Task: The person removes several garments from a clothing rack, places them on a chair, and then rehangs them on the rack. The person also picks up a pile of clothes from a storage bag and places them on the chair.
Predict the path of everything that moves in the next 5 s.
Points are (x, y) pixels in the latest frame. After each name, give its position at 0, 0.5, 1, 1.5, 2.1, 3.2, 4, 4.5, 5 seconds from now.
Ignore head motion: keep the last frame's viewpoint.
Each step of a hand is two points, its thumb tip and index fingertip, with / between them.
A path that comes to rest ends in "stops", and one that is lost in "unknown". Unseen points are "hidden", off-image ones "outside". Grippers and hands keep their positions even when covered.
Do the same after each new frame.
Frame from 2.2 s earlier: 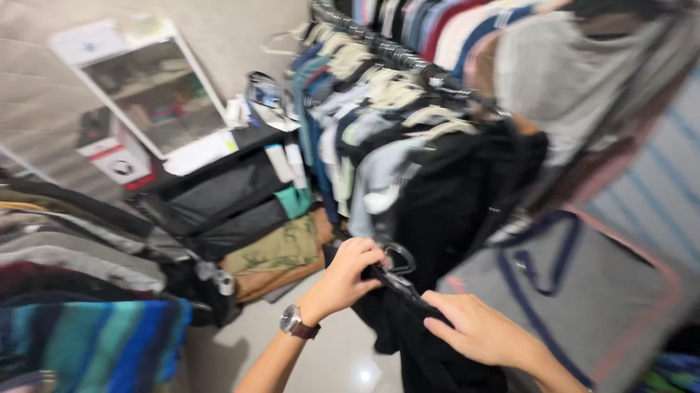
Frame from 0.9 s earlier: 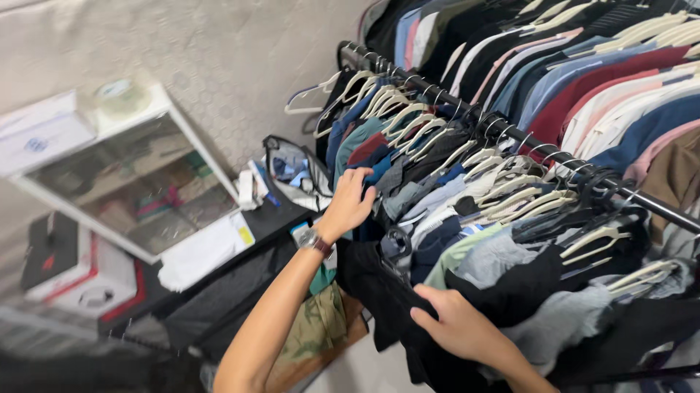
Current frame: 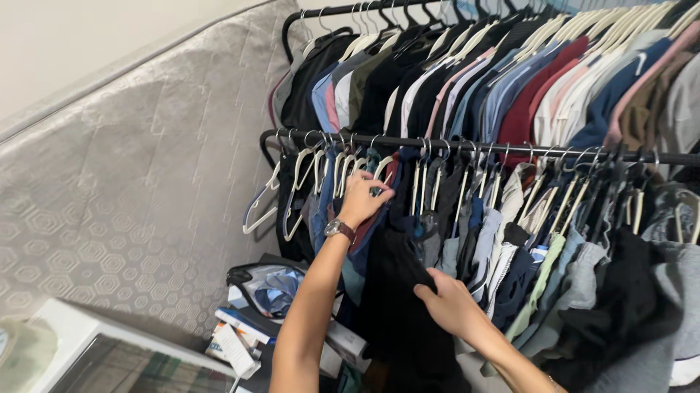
black shorts on a hanger: (405, 306) (405, 266) (388, 254) (390, 260) (384, 261) hidden hidden hidden hidden
left hand: (391, 200)/(388, 194) (365, 201)/(372, 183) (368, 203)/(376, 186) (394, 227)/(380, 202) (378, 247)/(357, 214) outside unknown
right hand: (418, 286)/(429, 269) (416, 229)/(420, 218) (395, 184)/(409, 183) (389, 191)/(408, 188) (387, 226)/(385, 205) outside unknown

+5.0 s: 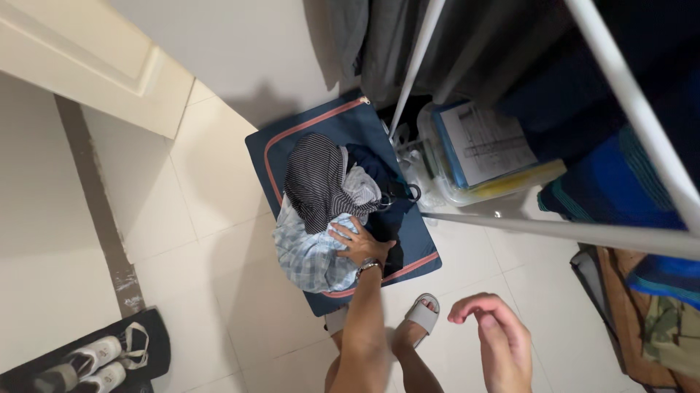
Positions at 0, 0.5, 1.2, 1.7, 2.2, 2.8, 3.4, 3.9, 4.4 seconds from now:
light blue plaid boxers: (315, 257) (315, 256) (290, 245) (304, 374) hidden hidden outside outside outside
dark striped underwear: (317, 180) (320, 181) (293, 174) (260, 191) outside hidden hidden outside outside
navy and teal underwear: (377, 180) (379, 179) (324, 192) (298, 216) outside outside outside outside outside
black plastic hanger: (394, 193) (396, 198) (323, 226) (238, 258) outside outside hidden hidden hidden
left hand: (395, 244)/(350, 215) (393, 244)/(353, 217) (326, 242)/(309, 229) (302, 305)/(275, 275) outside unknown
right hand: (485, 315)/(465, 312) (453, 303)/(438, 304) (436, 304)/(423, 309) (378, 338)/(374, 321) outside outside outside outside outside

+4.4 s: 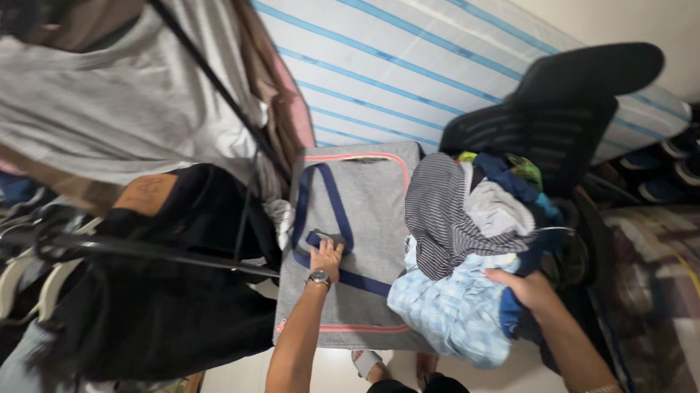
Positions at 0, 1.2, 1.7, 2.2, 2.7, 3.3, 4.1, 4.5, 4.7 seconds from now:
light blue plaid boxers: (454, 308) (635, 387) (602, 376) outside (436, 303) (342, 334) (347, 312) (340, 309) (343, 304)
dark striped underwear: (454, 216) outside (646, 271) (691, 242) (389, 202) (291, 232) (307, 206) (303, 228) (321, 220)
patterned briefs with blue ICE waistband: (510, 311) hidden hidden hidden (448, 287) (369, 292) (371, 275) (380, 237) (391, 236)
navy and teal underwear: (520, 196) outside outside outside (484, 183) (383, 192) (353, 175) stops
navy shoulder strap: (326, 229) (565, 187) (527, 231) (520, 234) (532, 228) stops
left hand: (333, 272)/(342, 242) (523, 213)/(523, 183) (482, 263)/(480, 229) (480, 248)/(470, 230) (375, 236)/(358, 220) (317, 263)/(301, 251) (325, 240)/(310, 224) (320, 251)/(299, 242) (338, 243)/(299, 231)
right hand: (490, 274)/(489, 265) outside (659, 359)/(661, 354) outside (417, 252)/(417, 225) (389, 207)/(391, 203) (371, 247)/(373, 242) (415, 218)/(409, 219) (409, 218)/(404, 222)

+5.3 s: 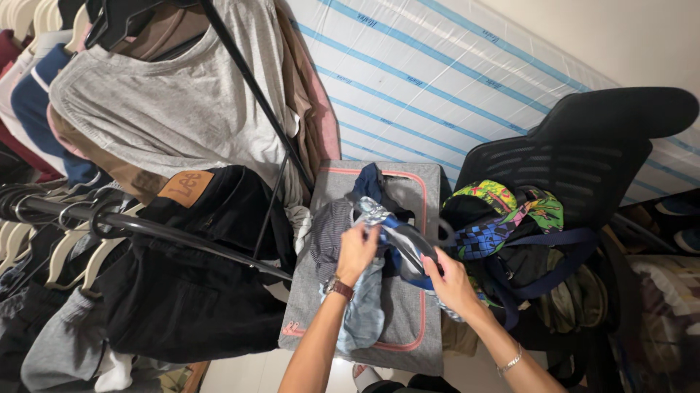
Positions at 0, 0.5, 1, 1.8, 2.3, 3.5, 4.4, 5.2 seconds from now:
light blue plaid boxers: (361, 314) (361, 314) (361, 314) (349, 275) (340, 280) (364, 311) (365, 295) (357, 311)
dark striped underwear: (330, 235) (330, 235) (330, 235) (338, 228) (329, 220) (368, 223) (399, 212) (372, 238)
patterned briefs with blue ICE waistband: (399, 246) (369, 243) (406, 270) (407, 286) stops
gray plastic hanger: (416, 242) (457, 242) (437, 198) (386, 195) stops
left hand: (376, 226)/(369, 231) (324, 216)/(330, 216) (400, 319)/(396, 304) (347, 291)/(334, 273) (335, 298)/(324, 271) (363, 300)/(353, 266) (374, 314)/(360, 317) (357, 311)/(349, 302)
right hand: (426, 260)/(423, 257) (449, 264)/(439, 261) (447, 216)/(443, 213) (415, 263)/(421, 238) (364, 261)/(367, 241) (366, 238)/(369, 248) (378, 221)/(381, 233) (408, 233)/(409, 248)

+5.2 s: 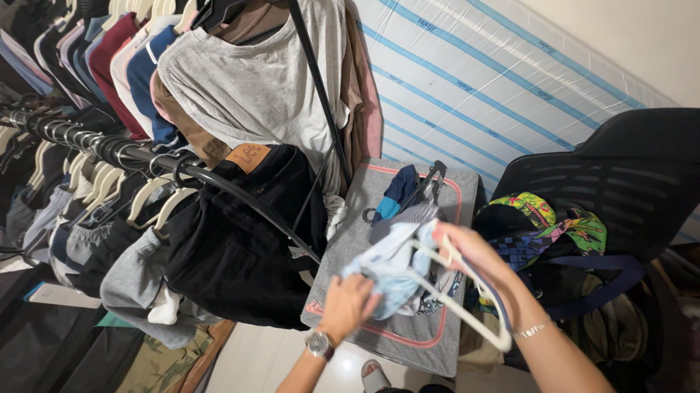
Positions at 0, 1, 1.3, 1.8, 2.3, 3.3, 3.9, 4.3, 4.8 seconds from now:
light blue plaid boxers: (385, 278) (367, 305) (375, 271) (373, 277) (381, 258) stops
dark striped underwear: (405, 224) (401, 256) (405, 252) (400, 253) (422, 239) (357, 269) stops
navy and teal underwear: (398, 193) (398, 193) (398, 193) (398, 193) (398, 193) (398, 193) (398, 185) (397, 131) (400, 189)
white plastic hanger: (459, 289) (517, 302) (501, 318) (523, 304) (483, 274) (442, 214) (437, 218) (434, 219) (445, 190)
black plastic hanger: (373, 216) (373, 216) (373, 216) (373, 216) (373, 216) (373, 216) (376, 200) (372, 156) (386, 174)
left hand: (379, 296)/(372, 287) (348, 254)/(363, 238) (357, 235)/(361, 219) (354, 254)/(359, 231) (410, 241)/(417, 233) (365, 225)/(361, 223) (374, 192)/(368, 190) (365, 153)/(364, 152) (376, 163)/(378, 162)
right hand: (438, 229)/(438, 243) (488, 271)/(497, 278) (459, 282)/(482, 284) (471, 281)/(495, 274) (445, 266)/(472, 260) (475, 202)/(467, 221) (452, 238)/(457, 236) (449, 238)/(457, 236) (415, 197)/(412, 177)

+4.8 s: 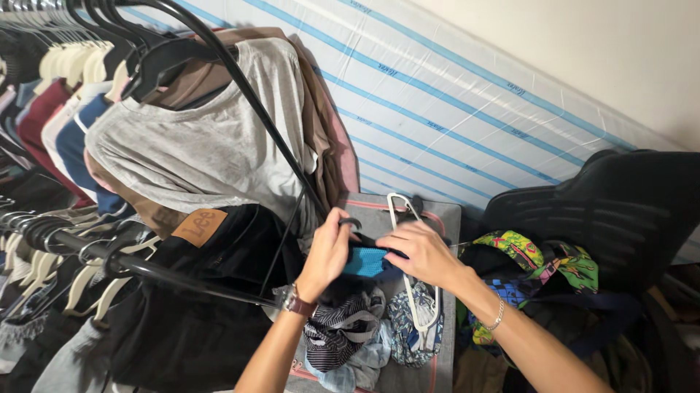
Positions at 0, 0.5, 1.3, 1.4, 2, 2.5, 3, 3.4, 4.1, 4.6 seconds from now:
navy and teal underwear: (366, 264) (371, 271) (403, 304) (406, 304) (394, 320) (374, 304) (386, 312) (398, 334) (374, 337) (374, 319)
black plastic hanger: (355, 235) (333, 251) (399, 264) (401, 266) (423, 301) (399, 323) (403, 311) (416, 278) (424, 241) (497, 253)
left hand: (344, 223)/(347, 221) (322, 245)/(326, 245) (376, 281)/(356, 252) (366, 274)/(358, 252) (362, 284)/(367, 267) (332, 263)/(331, 253) (346, 270)/(348, 269) (356, 297)/(352, 281) (378, 311)/(374, 303) (367, 285)/(361, 263)
right hand: (389, 258)/(384, 237) (412, 254)/(409, 243) (384, 266)/(393, 267) (386, 270)/(400, 270) (402, 305)/(417, 304) (416, 344)/(419, 334) (435, 332)/(438, 330) (439, 283)/(434, 290) (455, 262)/(448, 267) (520, 262)/(508, 267)

